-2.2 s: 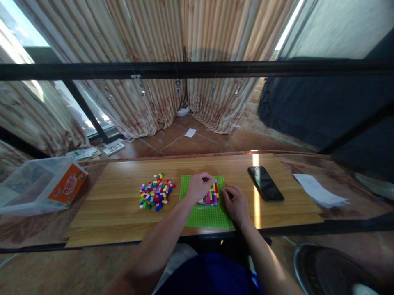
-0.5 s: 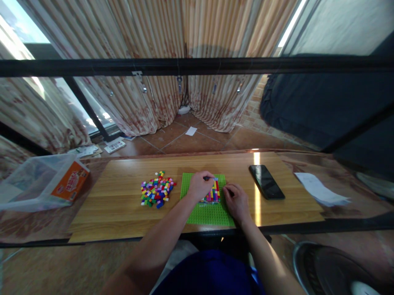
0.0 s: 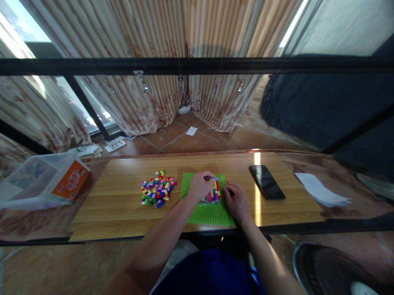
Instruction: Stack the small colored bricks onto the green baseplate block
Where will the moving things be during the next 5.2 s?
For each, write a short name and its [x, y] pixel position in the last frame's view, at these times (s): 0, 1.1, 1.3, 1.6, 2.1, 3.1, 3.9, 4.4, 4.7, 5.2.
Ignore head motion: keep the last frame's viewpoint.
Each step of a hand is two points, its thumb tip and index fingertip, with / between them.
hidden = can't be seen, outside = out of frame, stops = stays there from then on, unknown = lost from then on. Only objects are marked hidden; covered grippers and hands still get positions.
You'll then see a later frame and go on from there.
small green brick: hidden hidden hidden [150, 205] [150, 205] [154, 204] [196, 191] hidden hidden hidden
left hand: [212, 180]/[216, 179] [184, 199]/[189, 194] [157, 207]/[160, 203] [142, 211]/[144, 207] [145, 205]/[146, 204] [151, 207]/[152, 206] [195, 190]/[199, 191] [215, 181]/[218, 185] [215, 180]/[216, 183] [212, 178]/[217, 173]

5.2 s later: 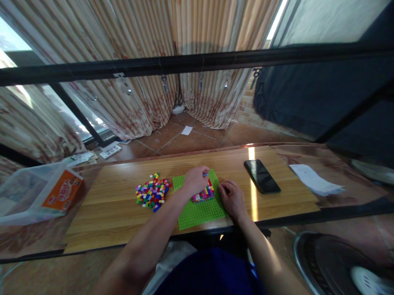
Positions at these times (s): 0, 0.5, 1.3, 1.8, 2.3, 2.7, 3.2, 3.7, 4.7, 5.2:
small blue brick: [156, 208] hidden hidden [160, 206] [166, 196] [184, 189] [204, 178] [210, 177] stops
left hand: [206, 177]/[211, 172] [207, 178]/[209, 176] [158, 201]/[161, 196] [159, 210]/[161, 207] [164, 199]/[168, 195] [185, 192]/[188, 186] [204, 179]/[209, 179] [208, 179]/[214, 182] [213, 181]/[213, 183] [212, 181]/[213, 177]

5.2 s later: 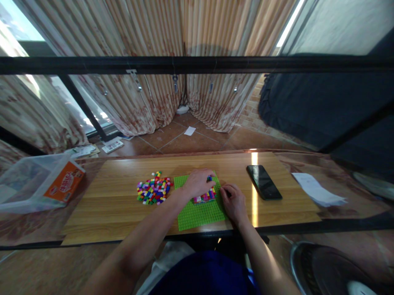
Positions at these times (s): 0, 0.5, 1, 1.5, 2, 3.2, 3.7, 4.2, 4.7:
small dark brick: hidden hidden hidden hidden hidden [170, 189] [194, 186] [207, 181] [206, 180]
left hand: [214, 183]/[216, 179] [215, 183]/[215, 181] [215, 182]/[215, 182] [215, 184]/[216, 180] [155, 199]/[163, 196] [171, 191]/[171, 189] [193, 189]/[198, 187] [206, 183]/[209, 183] [207, 182]/[209, 182]

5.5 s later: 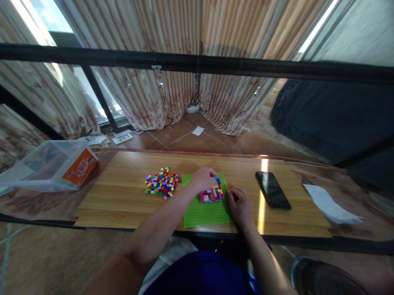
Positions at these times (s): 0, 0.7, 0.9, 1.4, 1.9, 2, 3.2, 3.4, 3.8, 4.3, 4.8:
left hand: [215, 184]/[217, 179] [167, 189]/[171, 186] [157, 194]/[162, 191] [165, 189]/[168, 191] [168, 194]/[172, 191] [169, 196]/[172, 191] [168, 193]/[170, 190] stops

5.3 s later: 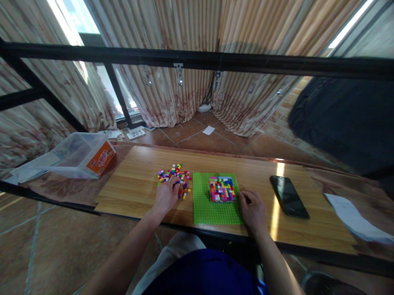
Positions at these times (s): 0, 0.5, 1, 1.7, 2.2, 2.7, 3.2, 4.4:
small purple brick: hidden [183, 185] [190, 178] [215, 184] [226, 182] hidden hidden hidden
left hand: [178, 184]/[181, 183] [181, 185]/[185, 186] [193, 179]/[193, 181] [218, 186]/[221, 183] [228, 185]/[231, 183] [229, 182]/[229, 183] [229, 183]/[228, 183] [207, 189]/[210, 179]

